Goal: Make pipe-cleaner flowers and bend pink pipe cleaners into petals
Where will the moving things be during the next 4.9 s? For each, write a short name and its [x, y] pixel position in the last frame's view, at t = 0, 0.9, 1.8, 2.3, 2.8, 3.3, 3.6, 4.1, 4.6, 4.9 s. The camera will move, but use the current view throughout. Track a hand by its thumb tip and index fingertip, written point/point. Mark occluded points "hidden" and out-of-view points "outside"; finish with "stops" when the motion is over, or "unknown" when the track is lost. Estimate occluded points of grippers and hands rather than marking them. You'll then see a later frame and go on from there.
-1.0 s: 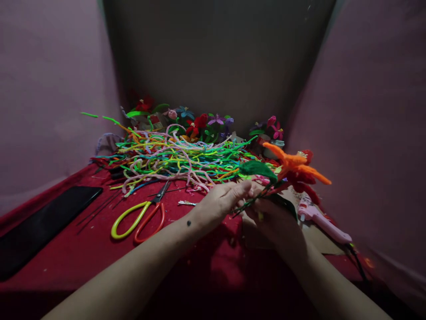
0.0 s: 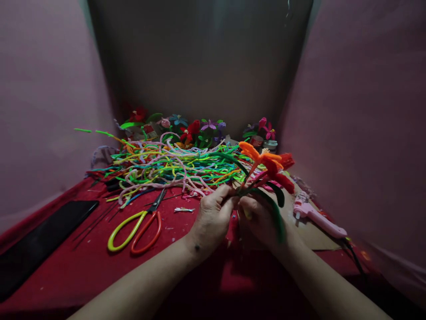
orange and red pipe-cleaner flower bouquet: [261, 175] [275, 179] [259, 167] [272, 178] [264, 173] [263, 174] [254, 167] [256, 168] [256, 171] [252, 168]
left hand: [236, 198]/[241, 203] [247, 208]/[249, 208] [244, 199]/[239, 205] [246, 216]/[246, 215] [251, 218]/[247, 215] [243, 198]/[246, 203] [239, 197]/[238, 205] [241, 199]/[247, 207] [239, 198]/[236, 211] [235, 194]/[230, 207]

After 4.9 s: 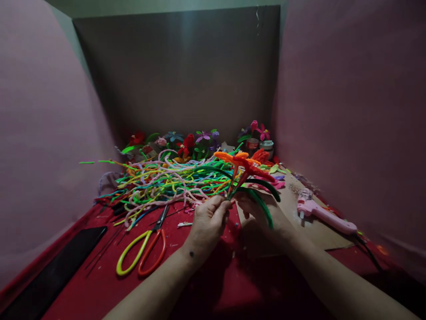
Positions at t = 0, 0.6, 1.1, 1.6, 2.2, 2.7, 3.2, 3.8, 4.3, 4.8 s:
orange and red pipe-cleaner flower bouquet: [243, 175] [250, 173] [252, 170] [250, 169] [248, 166] [252, 176] [248, 175] [263, 176] [264, 176] [254, 173]
left hand: [231, 203]/[228, 216] [237, 211]/[239, 222] [238, 203]/[244, 215] [240, 213]/[236, 202] [240, 204]/[240, 218] [244, 216]/[245, 230] [239, 207]/[242, 214] [242, 211]/[244, 227] [240, 213]/[244, 198] [233, 210]/[238, 211]

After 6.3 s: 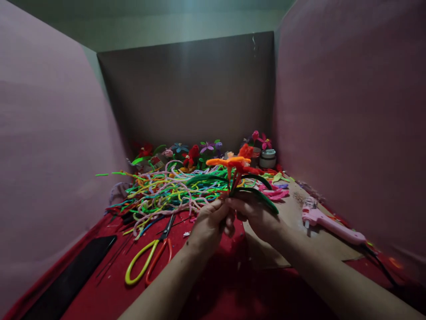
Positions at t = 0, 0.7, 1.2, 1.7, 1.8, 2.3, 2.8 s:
orange and red pipe-cleaner flower bouquet: [236, 174] [246, 180] [243, 172] [239, 174] stops
left hand: [231, 204]/[232, 216] [230, 210]/[232, 219] [232, 210]/[234, 217] [235, 212]/[236, 211] [231, 210]/[234, 217] [229, 206]/[230, 217] [232, 205]/[235, 218]

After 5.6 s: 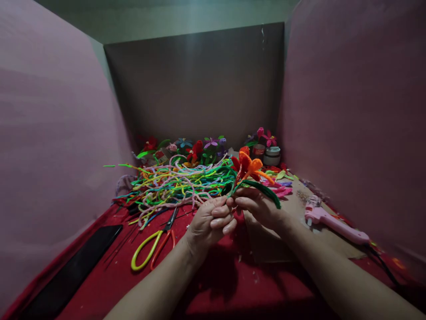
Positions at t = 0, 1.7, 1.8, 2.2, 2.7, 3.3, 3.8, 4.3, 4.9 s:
orange and red pipe-cleaner flower bouquet: [246, 174] [260, 189] [259, 187] [257, 187] [257, 186] [258, 186] [263, 188] stops
scissors with yellow and red handles: [158, 243] [160, 243] [158, 246] [204, 251] [224, 227] [225, 222] [193, 230] [179, 233] [179, 233]
left hand: [229, 201]/[233, 204] [148, 254]/[152, 251] [144, 259]/[148, 254] [210, 267]/[202, 264] [225, 235]/[218, 233] [226, 223]/[221, 226] [188, 235]/[184, 235] [235, 212]/[239, 215] [248, 202]/[244, 209]
right hand: [236, 201]/[235, 201] [244, 207]/[251, 212] [243, 206]/[248, 210] [245, 208]/[246, 209] [245, 211]/[243, 208] [248, 207]/[251, 209] [247, 208]/[240, 209] [242, 213]/[232, 209] [240, 213]/[231, 196]

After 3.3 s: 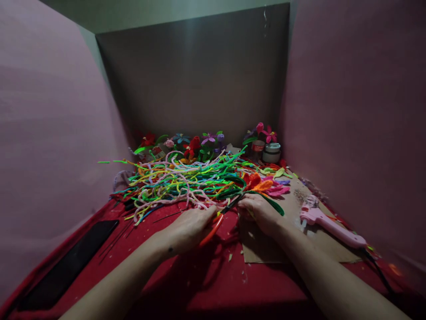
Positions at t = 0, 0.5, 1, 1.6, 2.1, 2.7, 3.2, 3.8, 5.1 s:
orange and red pipe-cleaner flower bouquet: [251, 187] [256, 188] [256, 188] [256, 188] [256, 188] [258, 188] [259, 175] [255, 166] [217, 167]
scissors with yellow and red handles: [216, 221] [184, 228] [171, 230] stops
roll of green floral tape: hidden hidden hidden [237, 209] [238, 214] [250, 227] [256, 239] [256, 239] hidden
left hand: [217, 223]/[212, 225] [179, 234]/[175, 233] [225, 213]/[229, 216] [239, 203]/[235, 211] [235, 211]/[226, 218] [252, 170]/[237, 184] [246, 204]/[243, 198] [237, 208]/[236, 205] [218, 187]/[215, 201]
right hand: [240, 208]/[243, 210] [239, 208]/[232, 209] [232, 214]/[223, 209] [231, 214]/[222, 196] [230, 223]/[229, 192] [244, 229]/[244, 227] [248, 209]/[242, 205] [243, 195]/[245, 196] [224, 200]/[222, 207]

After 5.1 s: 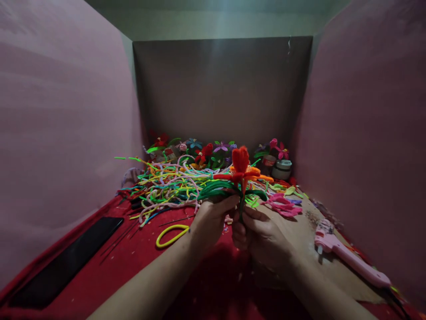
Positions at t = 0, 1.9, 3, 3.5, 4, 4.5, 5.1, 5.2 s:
orange and red pipe-cleaner flower bouquet: [240, 178] [244, 183] [237, 191] [236, 189] [233, 183] [235, 195] [236, 197] [232, 198]
right hand: [244, 213]/[241, 219] [241, 213]/[243, 215] [238, 217]/[241, 229] [240, 206]/[242, 217] [242, 200]/[240, 208] [245, 212]/[245, 224] [244, 216]/[245, 228] [244, 216]/[244, 227]

